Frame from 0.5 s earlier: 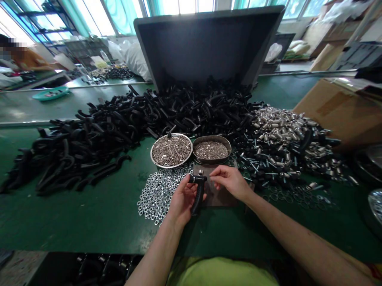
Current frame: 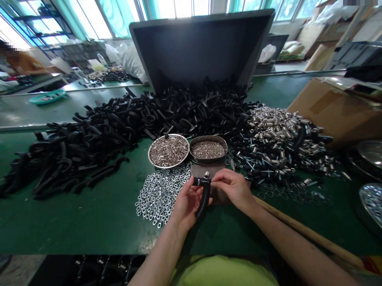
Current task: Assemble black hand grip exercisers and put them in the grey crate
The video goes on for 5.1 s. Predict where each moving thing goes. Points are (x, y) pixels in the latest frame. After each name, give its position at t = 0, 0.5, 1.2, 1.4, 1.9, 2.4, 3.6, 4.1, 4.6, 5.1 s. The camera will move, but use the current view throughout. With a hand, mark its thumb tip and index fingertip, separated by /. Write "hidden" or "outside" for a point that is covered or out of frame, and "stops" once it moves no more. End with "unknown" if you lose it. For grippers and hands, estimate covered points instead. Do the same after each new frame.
black gripper handle with spring and adjuster: (204, 195) (205, 187) (208, 191) (208, 191) (209, 192) (225, 193) (214, 221) (213, 218) (211, 208) (216, 205)
black hooked gripper handle: hidden hidden hidden hidden hidden hidden (197, 205) (198, 204) (197, 209) (205, 192)
wooden-handled hammer: (281, 215) (281, 215) (279, 213) (259, 197) (250, 201) (279, 215) stops
left hand: (194, 176)/(207, 181) (216, 194)/(212, 179) (215, 204)/(210, 186) (214, 204)/(210, 186) (214, 204)/(209, 186) (230, 204)/(219, 185) (220, 209)/(206, 197) (215, 205)/(197, 177) (217, 219)/(198, 185) (214, 197)/(209, 174)
right hand: (211, 182)/(212, 183) (215, 182)/(211, 183) (267, 207)/(268, 206) (250, 193)/(239, 180) (242, 197)/(233, 186) (227, 194)/(223, 180) (215, 197)/(210, 197) (222, 195)/(218, 192) (203, 197)/(205, 201) (208, 186)/(216, 191)

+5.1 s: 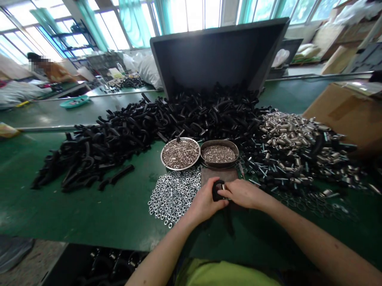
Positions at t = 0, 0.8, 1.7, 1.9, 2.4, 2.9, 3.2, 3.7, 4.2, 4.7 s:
black gripper handle with spring and adjuster: (227, 210) (225, 209) (225, 209) (224, 210) (225, 210) (224, 210) (223, 209) (219, 198) (211, 194) (210, 197)
black hooked gripper handle: (216, 195) (208, 203) (208, 203) (210, 199) (211, 197) (208, 198) (208, 199) (214, 193) (225, 201) (226, 204)
wooden-handled hammer: (292, 220) hidden hidden hidden (292, 215) (271, 208) (261, 213) (304, 237) (290, 221) (290, 221)
left hand: (225, 202)/(220, 178) (181, 153)/(179, 156) (213, 190)/(212, 192) (216, 191)/(216, 193) (220, 195)/(218, 197) (212, 201)/(210, 191) (211, 201)/(210, 198) (215, 198)/(217, 189) (228, 209)/(225, 194) (218, 158)/(217, 157)
right hand: (220, 190)/(227, 196) (187, 150)/(187, 151) (218, 179)/(213, 178) (222, 183)/(218, 180) (274, 208)/(269, 200) (266, 203)/(257, 195) (254, 212)/(241, 193) (284, 225)/(275, 211) (226, 154)/(225, 156) (229, 149)/(225, 150)

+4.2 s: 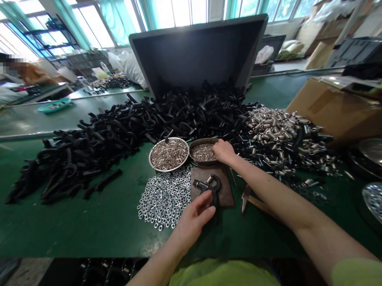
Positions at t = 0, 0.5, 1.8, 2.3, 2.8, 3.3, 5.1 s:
wooden-handled hammer: (275, 215) (275, 215) (275, 215) (275, 215) (276, 208) (247, 175) (287, 220)
left hand: (214, 207)/(212, 192) (206, 156)/(206, 155) (204, 182)/(202, 182) (210, 189)/(210, 189) stops
right hand: (214, 152)/(213, 153) (216, 147)/(213, 148) (214, 174)/(213, 176) (228, 180)/(223, 176) (266, 204)/(261, 197) (243, 177)/(235, 160) (257, 209)/(254, 198)

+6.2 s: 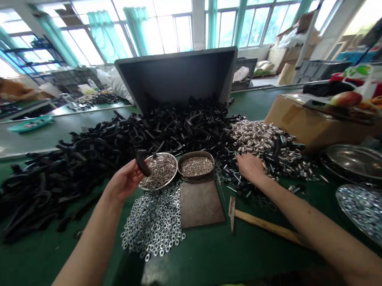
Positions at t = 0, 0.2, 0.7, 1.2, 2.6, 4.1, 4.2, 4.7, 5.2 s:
black curved gripper handle: (143, 164) (129, 208) (161, 200) (171, 233) (203, 244) (193, 232) (193, 232) (191, 233) (191, 227)
silver coil spring: hidden hidden (223, 183) (198, 227) (210, 216) (196, 206) (194, 207) (195, 205) (192, 200)
thin metal pick tool: (220, 185) (220, 185) (220, 185) (220, 185) (220, 185) (218, 182) (216, 178) (207, 159) (205, 157)
left hand: (140, 161)/(145, 159) (136, 198)/(138, 194) (155, 203)/(161, 200) (186, 222)/(181, 218) (220, 242)/(212, 241) (199, 213)/(204, 222) (197, 213)/(203, 222) (194, 211)/(202, 219) (184, 201)/(199, 212)
right hand: (239, 161)/(239, 161) (237, 162)/(235, 158) (220, 186)/(220, 180) (194, 234)/(194, 225) (211, 203)/(209, 202) (220, 187)/(217, 185) (221, 187)/(216, 182) (207, 164)/(204, 162) (247, 157)/(245, 157)

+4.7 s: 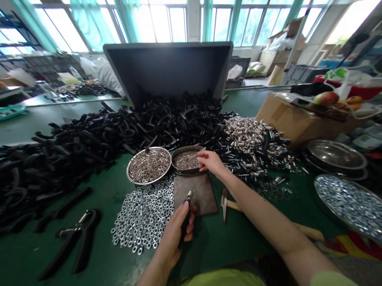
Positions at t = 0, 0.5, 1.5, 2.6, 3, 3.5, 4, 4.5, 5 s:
black curved gripper handle: (185, 222) (185, 217) (183, 219) (176, 214) (175, 200) (187, 206) stops
silver coil spring: (189, 196) (186, 192) (176, 195) (170, 192) (177, 181) (193, 190) (195, 191) (197, 193) (196, 194)
adjusting screw with black knob: hidden hidden (185, 203) (185, 204) (184, 194) (192, 207) stops
left hand: (188, 201)/(196, 209) (178, 192)/(193, 203) (179, 195)/(182, 205) (175, 195)/(176, 201) (184, 197)/(171, 193) (194, 213)/(188, 197) (198, 214)/(189, 196) (197, 217)/(190, 197) (197, 217)/(191, 198)
right hand: (201, 157)/(198, 155) (239, 150)/(237, 150) (189, 207)/(181, 207) (188, 205)/(190, 205) (189, 190)/(187, 210) (163, 164)/(162, 166) (160, 160)/(159, 160) (197, 185)/(195, 185) (195, 188)/(196, 188)

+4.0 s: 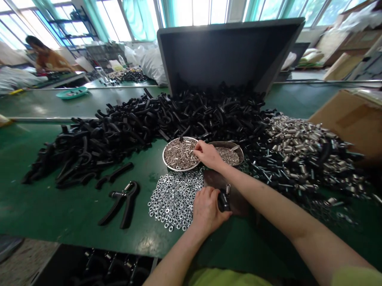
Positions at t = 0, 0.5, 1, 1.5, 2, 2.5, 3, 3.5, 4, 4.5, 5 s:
black curved gripper handle: (220, 203) (220, 202) (221, 203) (221, 203) (221, 206) (223, 206) (214, 203) (221, 206) (228, 200) (227, 201) (221, 195)
silver coil spring: (228, 190) (230, 193) (230, 193) (232, 194) (234, 194) (234, 194) (218, 179) (225, 181) (230, 180) stops
adjusting screw with black knob: (226, 205) (226, 205) (226, 205) (226, 206) (228, 208) (228, 207) (211, 186) (216, 191) (235, 202) (234, 205) (227, 195)
left hand: (230, 213)/(222, 193) (228, 216)/(223, 194) (228, 216)/(223, 195) (228, 215)/(223, 196) (230, 214)/(226, 192) (229, 215)/(229, 191) (209, 182)/(216, 187) (215, 187)/(220, 188) (238, 206)/(227, 187) (234, 208)/(225, 191) (233, 199)/(224, 190)
right hand: (197, 152)/(195, 151) (236, 185)/(232, 184) (232, 187)/(232, 187) (226, 192)/(224, 193) (230, 166)/(227, 167) (227, 159)/(226, 159) (234, 186)/(234, 186) (229, 191)/(230, 193) (232, 188)/(230, 185) (229, 192)/(231, 180) (232, 188)/(230, 181)

